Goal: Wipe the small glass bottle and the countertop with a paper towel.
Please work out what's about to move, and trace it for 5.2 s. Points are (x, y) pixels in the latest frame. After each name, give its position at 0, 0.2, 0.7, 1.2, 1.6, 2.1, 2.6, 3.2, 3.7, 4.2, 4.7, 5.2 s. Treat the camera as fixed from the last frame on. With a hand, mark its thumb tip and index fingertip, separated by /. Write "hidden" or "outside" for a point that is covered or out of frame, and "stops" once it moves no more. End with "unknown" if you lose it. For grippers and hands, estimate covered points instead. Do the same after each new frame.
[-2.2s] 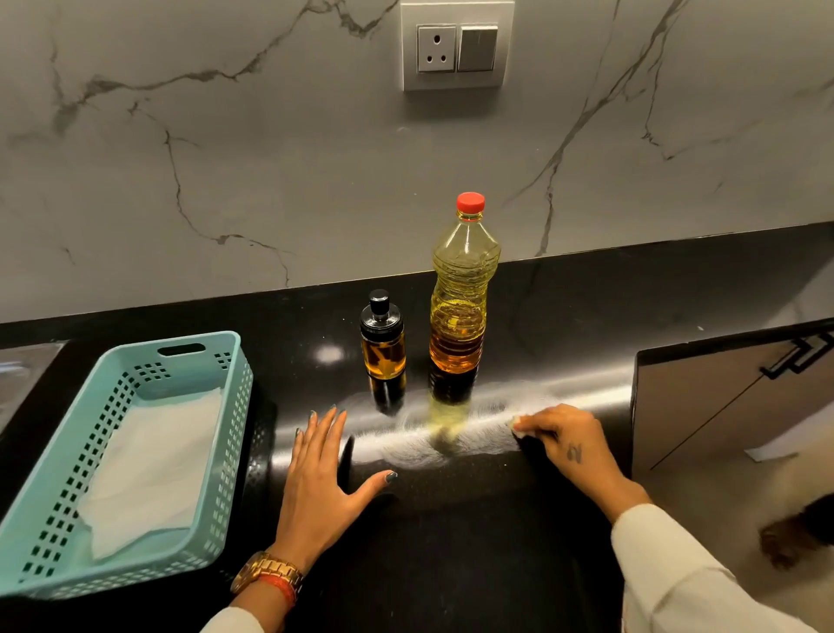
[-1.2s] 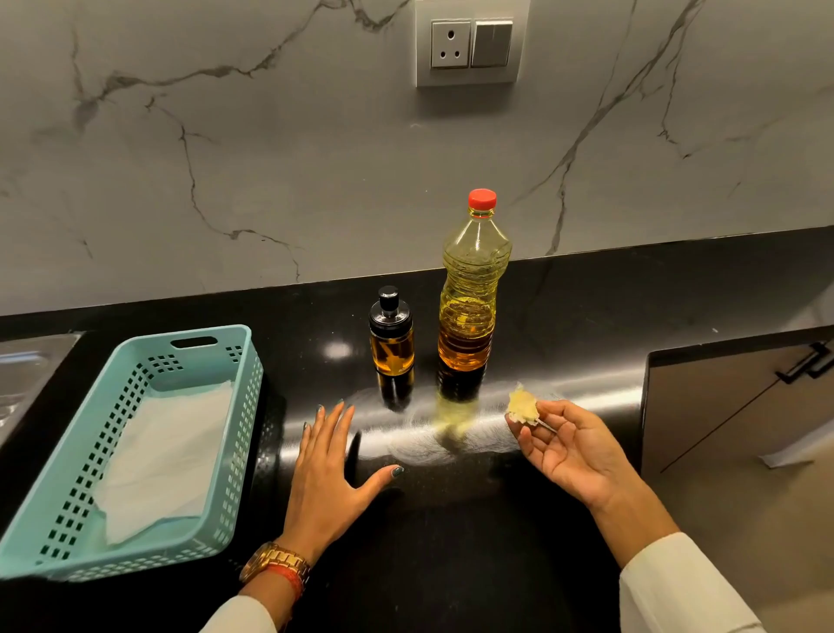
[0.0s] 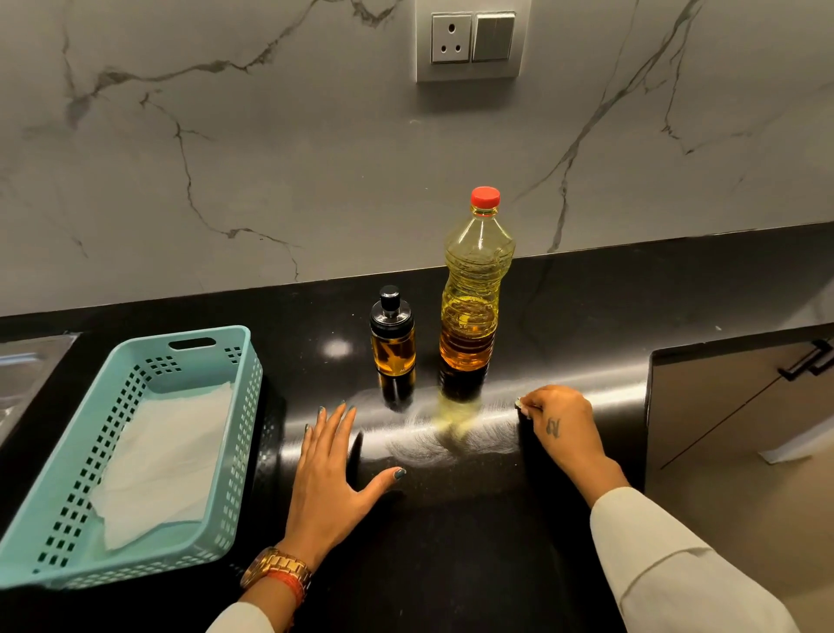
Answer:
crumpled paper towel: (523, 406) (549, 407) (521, 435) (530, 431) (488, 443) (502, 450) (481, 450) (491, 450) (487, 440) (482, 459) (502, 457) (532, 447)
right hand: (526, 405)/(524, 404) (556, 409)/(553, 404) (530, 450)/(521, 438) (538, 442)/(531, 431) (500, 460)/(486, 446) (514, 472)/(500, 455) (495, 468)/(480, 454) (504, 471)/(488, 454) (496, 455)/(481, 442) (491, 480)/(475, 466) (512, 478)/(498, 461) (538, 467)/(529, 450)

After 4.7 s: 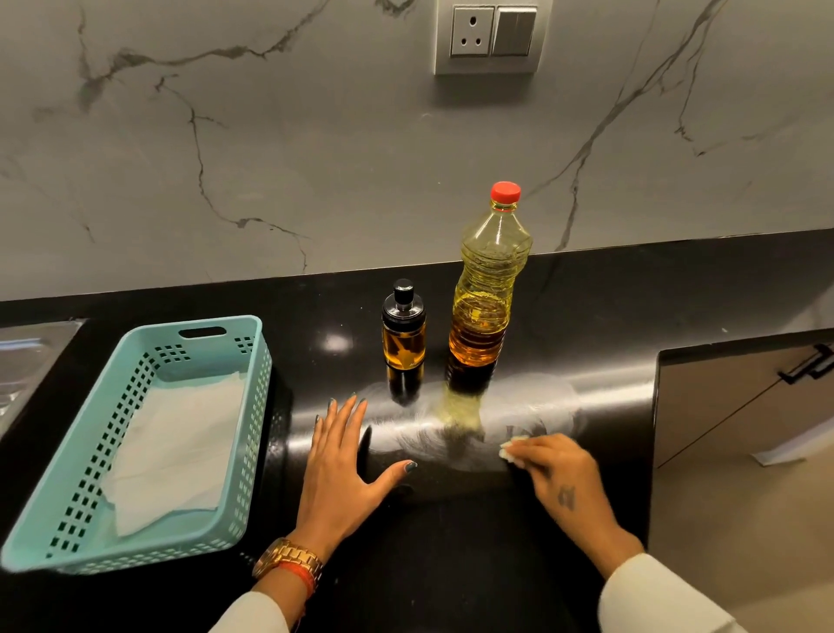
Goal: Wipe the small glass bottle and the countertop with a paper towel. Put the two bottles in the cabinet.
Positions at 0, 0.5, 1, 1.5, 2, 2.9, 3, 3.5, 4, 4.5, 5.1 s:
crumpled paper towel: (511, 452) (541, 443) (567, 436) (565, 444) (597, 415) (716, 482) (730, 495) (676, 545) hidden hidden hidden
left hand: (409, 460)/(364, 394) (409, 462)/(365, 395) (410, 463)/(365, 395) (412, 466)/(368, 398) (439, 462)/(386, 397) (733, 495)/(713, 434) (766, 509)/(750, 450) (713, 529)/(691, 483) (776, 531)/(737, 473) (809, 414)/(749, 340) (606, 125)/outside
right hand: (520, 473)/(507, 456) (546, 462)/(538, 445) (576, 454)/(567, 437) (568, 461)/(564, 444) (593, 415)/(589, 404) (719, 486)/(718, 475) (730, 501)/(732, 490) (682, 545)/(676, 540) (790, 551)/(773, 545) outside/(828, 428) (701, 125)/(673, 120)

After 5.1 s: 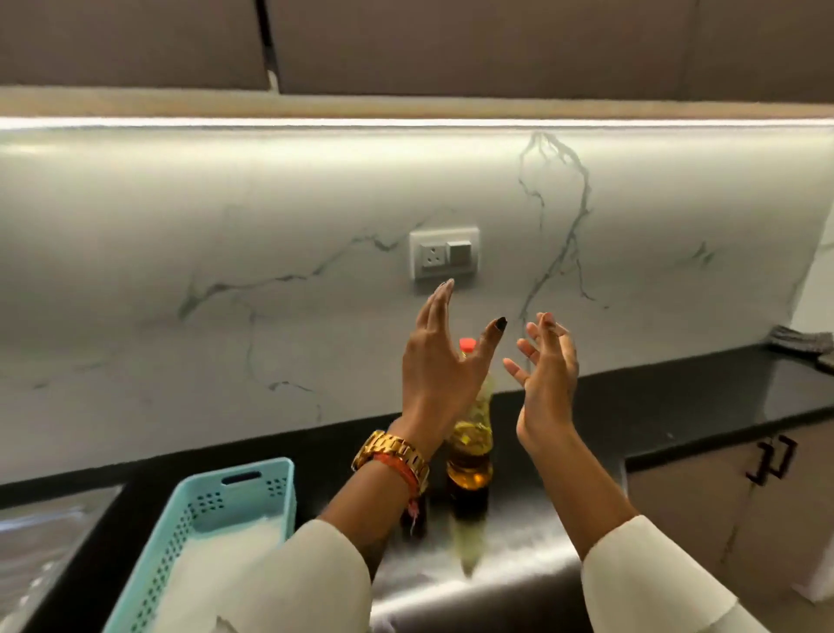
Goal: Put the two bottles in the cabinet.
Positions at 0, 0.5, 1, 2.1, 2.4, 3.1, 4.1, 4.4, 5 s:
brown ribbed cabinet door: (482, 47) (482, 47) outside outside hidden hidden hidden hidden hidden
left hand: (502, 321)/(450, 273) (322, 140)/(276, 122) (310, 99)/(307, 98) outside outside unknown
right hand: (547, 316)/(540, 312) (390, 119)/(406, 132) (376, 58)/(383, 87) outside outside unknown

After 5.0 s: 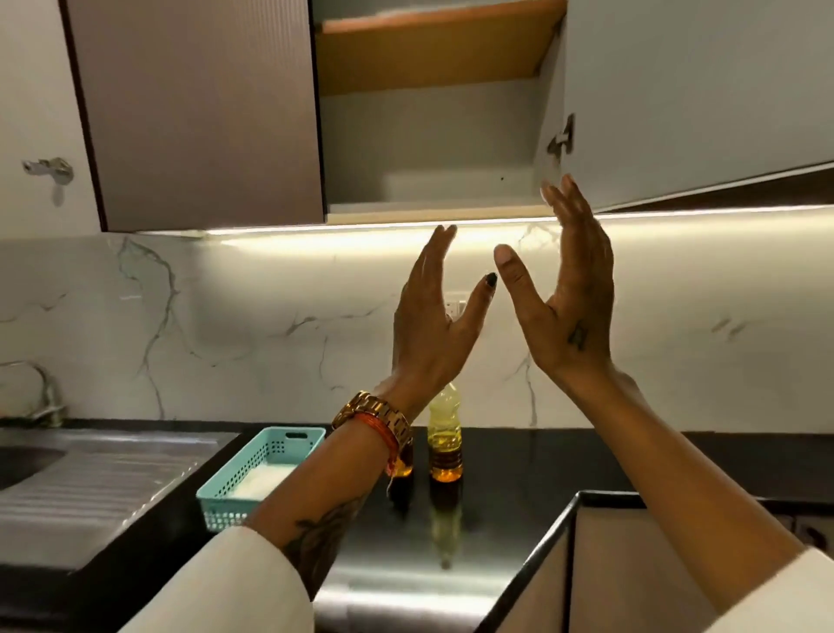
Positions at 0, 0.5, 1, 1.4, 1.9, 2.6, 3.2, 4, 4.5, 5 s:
small glass oil bottle with black cap: (403, 459) (403, 459) (403, 459) (403, 459) (400, 439) (393, 397) (378, 281) (398, 145) (425, 170) (425, 175)
large plastic oil bottle with red cap: (444, 428) (444, 428) (444, 428) (444, 428) (452, 418) (448, 379) (442, 245) (474, 104) (488, 143) (490, 137)
left hand: (488, 275)/(449, 221) (410, 370)/(387, 338) (388, 427)/(372, 405) (412, 447)/(386, 423) (415, 460)/(402, 442) (409, 421)/(396, 401) (403, 308)/(398, 293) (423, 156)/(411, 148) (444, 187)/(436, 182) (447, 168)/(409, 158)
right hand: (503, 244)/(550, 186) (438, 359)/(467, 330) (429, 419)/(458, 398) (424, 440)/(466, 416) (426, 448)/(461, 428) (423, 411)/(455, 387) (416, 290)/(445, 261) (448, 140)/(473, 123) (462, 171)/(492, 155) (467, 154)/(514, 142)

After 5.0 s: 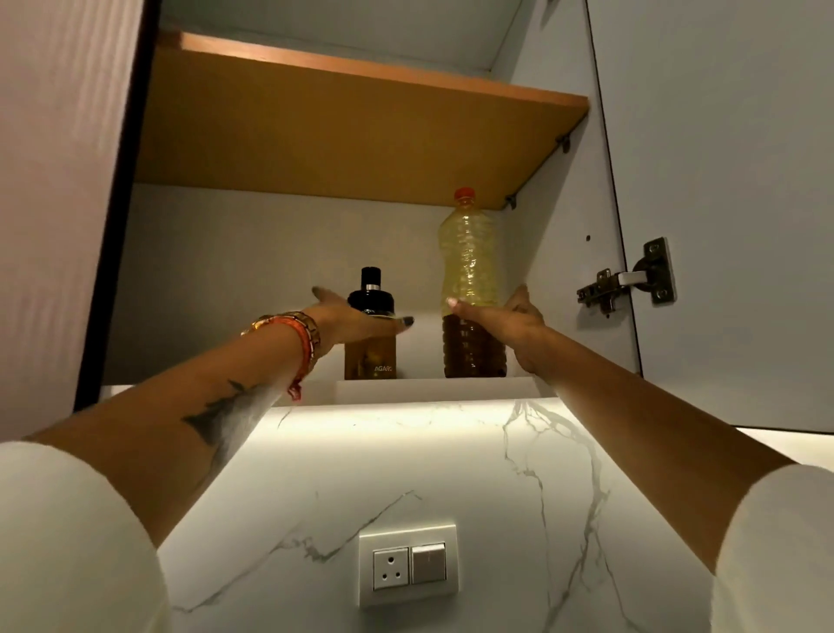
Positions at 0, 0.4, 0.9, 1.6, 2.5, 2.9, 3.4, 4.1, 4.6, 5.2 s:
brown ribbed cabinet door: (730, 209) (730, 209) (730, 209) (730, 209) hidden hidden hidden outside (419, 100) (368, 78)
left hand: (412, 319)/(333, 297) (410, 244)/(322, 204) unknown
right hand: (446, 299)/(510, 286) (496, 249)/(551, 221) unknown

